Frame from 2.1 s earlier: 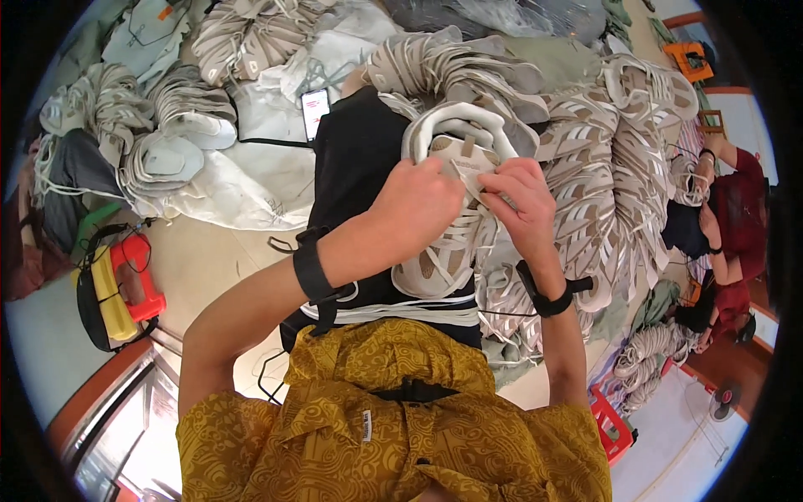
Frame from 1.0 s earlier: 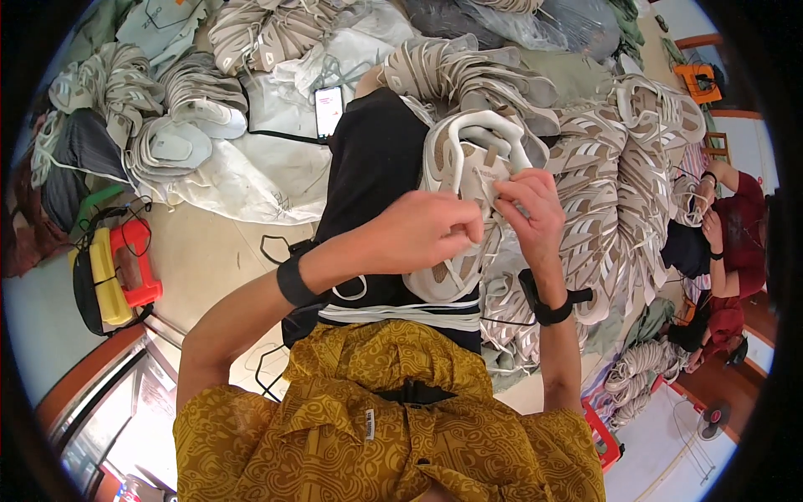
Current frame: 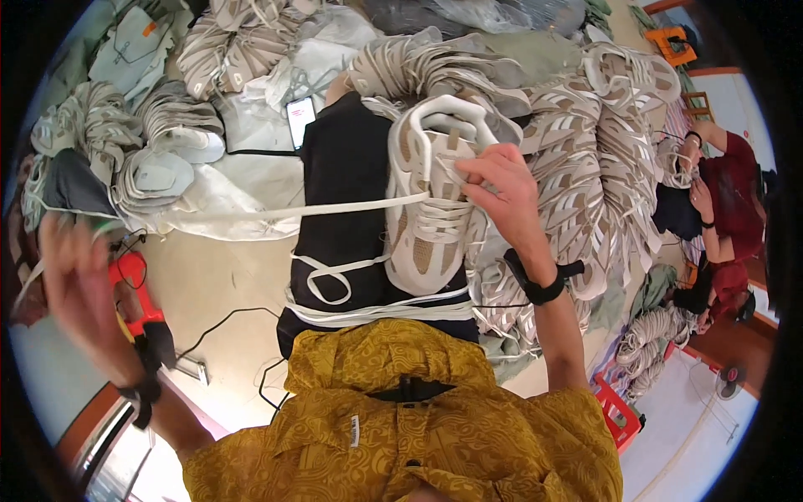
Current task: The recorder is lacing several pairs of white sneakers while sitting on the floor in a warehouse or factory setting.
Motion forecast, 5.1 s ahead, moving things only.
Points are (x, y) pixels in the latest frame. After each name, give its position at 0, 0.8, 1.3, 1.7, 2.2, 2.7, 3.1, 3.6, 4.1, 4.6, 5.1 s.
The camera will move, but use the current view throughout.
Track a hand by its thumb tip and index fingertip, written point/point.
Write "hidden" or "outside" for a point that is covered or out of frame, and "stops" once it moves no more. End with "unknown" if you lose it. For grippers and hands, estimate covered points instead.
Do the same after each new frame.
flat white shoelace: (376, 205) (442, 198) (472, 195) (471, 191) (409, 198) (408, 199) (394, 199) (465, 199) (473, 228) (453, 219) (452, 227)
left hand: (71, 245)/(73, 217) (462, 224)/(467, 214) (459, 217)/(461, 211) (457, 216)/(460, 207) (464, 209)/(465, 200) (459, 219)/(461, 212) (461, 215)/(462, 205) (456, 222)/(460, 206) (453, 220)/(459, 206) (478, 307)/(469, 295) (480, 268)/(466, 269)
right hand: (472, 185)/(467, 167) (486, 214)/(506, 165) (531, 229)/(537, 156) (619, 222)/(611, 89) (571, 81)/outside (554, 112)/(565, 58) (481, 222)/(477, 177) (471, 216)/(463, 172) (493, 269)/(490, 239) (485, 246)/(481, 234) (484, 330)/(487, 322)

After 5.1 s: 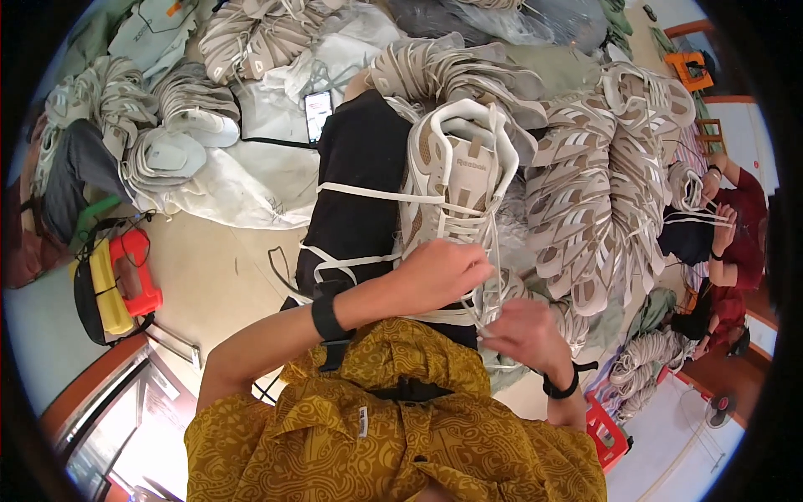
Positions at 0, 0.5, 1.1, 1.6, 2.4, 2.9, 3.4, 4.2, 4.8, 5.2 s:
flat white shoelace: (463, 231) (465, 229) (471, 226) (498, 271) (478, 231) (477, 227) (476, 212) (463, 242) (443, 210) (444, 237)
left hand: (488, 274)/(474, 274) (490, 312)/(478, 307) (506, 332)/(497, 337) (516, 253)/(512, 279) (489, 253)/(484, 262) (468, 248)/(467, 259) (500, 247)/(482, 247) (474, 230)/(470, 230) (412, 167)/(423, 160) (458, 169)/(471, 157)
right hand: (487, 336)/(491, 328) (513, 291)/(509, 270) (496, 296)/(500, 284) (483, 381)/(471, 368) (498, 247)/(487, 222) (502, 230)/(493, 216) (499, 195)/(492, 180) (508, 274)/(502, 253) (467, 214)/(461, 184) (457, 215)/(452, 188)

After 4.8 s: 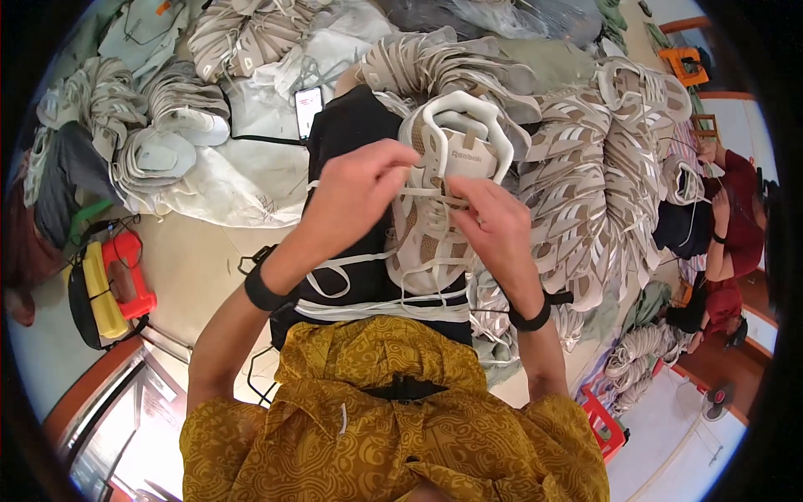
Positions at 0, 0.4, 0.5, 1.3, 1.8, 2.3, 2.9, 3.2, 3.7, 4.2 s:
flat white shoelace: (434, 208) (436, 235) (436, 234) (439, 233) (452, 247) (431, 234) (432, 259) (421, 248) (447, 261) (377, 213)
left hand: (402, 165)/(412, 158) (449, 166)/(462, 154) (452, 165)/(460, 156) (451, 164)/(452, 160) (428, 249)/(438, 237) (458, 339)/(458, 332) (419, 226)/(425, 238) (424, 242)/(426, 260) (469, 416)/(459, 403) outside
right hand: (459, 212)/(453, 182) (449, 212)/(443, 185) (446, 214)/(443, 191) (447, 280)/(443, 272) (469, 295)/(467, 279) (434, 248)/(427, 215) (436, 385)/(426, 388) (440, 340)/(430, 324) (426, 303)/(419, 285) (467, 253)/(466, 218)

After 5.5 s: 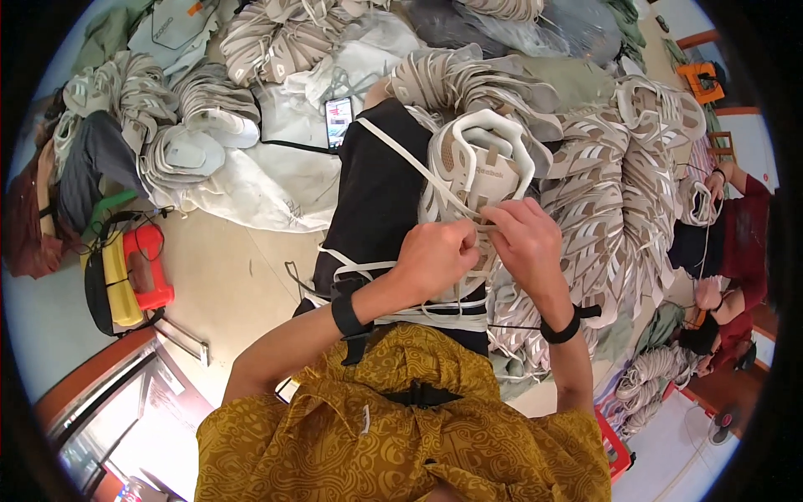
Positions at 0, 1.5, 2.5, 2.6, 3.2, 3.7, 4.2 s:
flat white shoelace: (469, 218) (462, 210) (472, 224) (473, 224) (472, 229) (469, 224) (473, 238)
left hand: (474, 251)/(462, 244) (498, 126)/(504, 93) (501, 286)/(520, 265) (499, 284)/(517, 259) (508, 277)/(497, 269) (510, 282)/(509, 270) (497, 346)/(497, 347)
right hand: (498, 227)/(490, 213) (496, 234)/(489, 217) (509, 297)/(513, 276) (506, 286)/(511, 261) (474, 331)/(477, 318) (515, 308)/(519, 290) (486, 301)/(488, 290)

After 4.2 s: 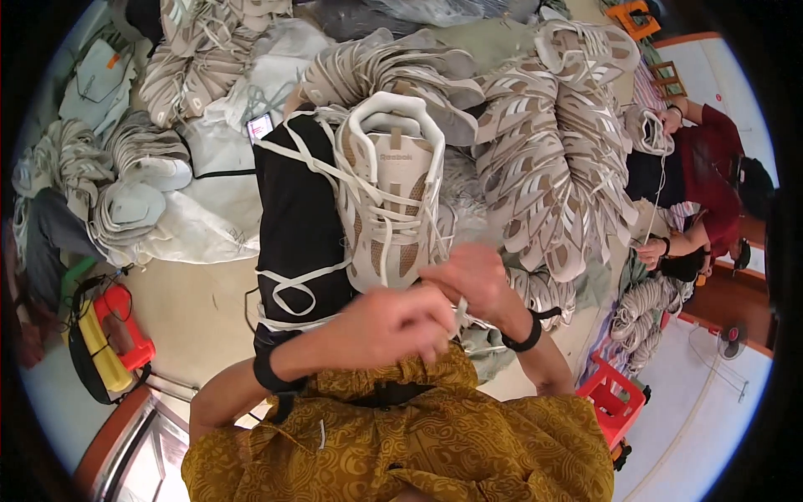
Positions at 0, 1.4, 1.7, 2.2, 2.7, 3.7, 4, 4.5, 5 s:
flat white shoelace: (395, 226) (402, 230) (400, 227) (382, 209) (376, 215) (377, 250) (381, 253) (399, 280) (376, 282)
left hand: (442, 332)/(445, 333) (361, 226)/(366, 220) (374, 213)/(389, 194) (361, 180)/(376, 154) (362, 181)/(380, 165) (392, 282)/(393, 272) (360, 229)/(368, 244) (419, 353)/(411, 352) (353, 225)/(373, 250)
right hand: (430, 286)/(427, 274) (484, 300)/(480, 281) (464, 251)/(458, 214) (394, 216)/(386, 164) (388, 249)/(376, 196) (374, 235)/(356, 219) (397, 326)/(380, 327) (391, 258)/(385, 226) (394, 395)/(381, 401)

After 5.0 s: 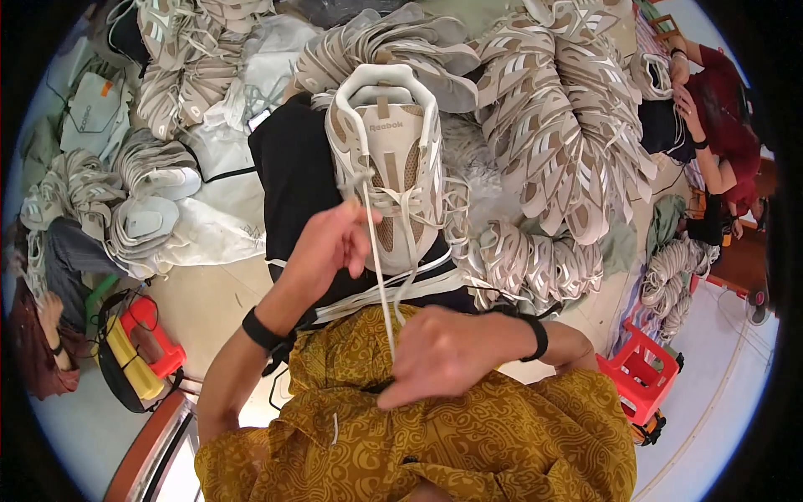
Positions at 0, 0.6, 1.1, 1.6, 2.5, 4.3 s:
flat white shoelace: (379, 257) (382, 262) (433, 302) (382, 209) (408, 201) (404, 199)
left hand: (351, 203)/(377, 225) (358, 185)/(391, 205) (448, 405)/(458, 394) (156, 86)/(150, 69) (336, 173)/(340, 172) (378, 201)/(383, 197)
right hand: (408, 375)/(393, 381) (414, 394)/(402, 395) (397, 257)/(379, 213) (431, 234)/(432, 182) (510, 253)/(495, 161) (449, 242)/(431, 214)

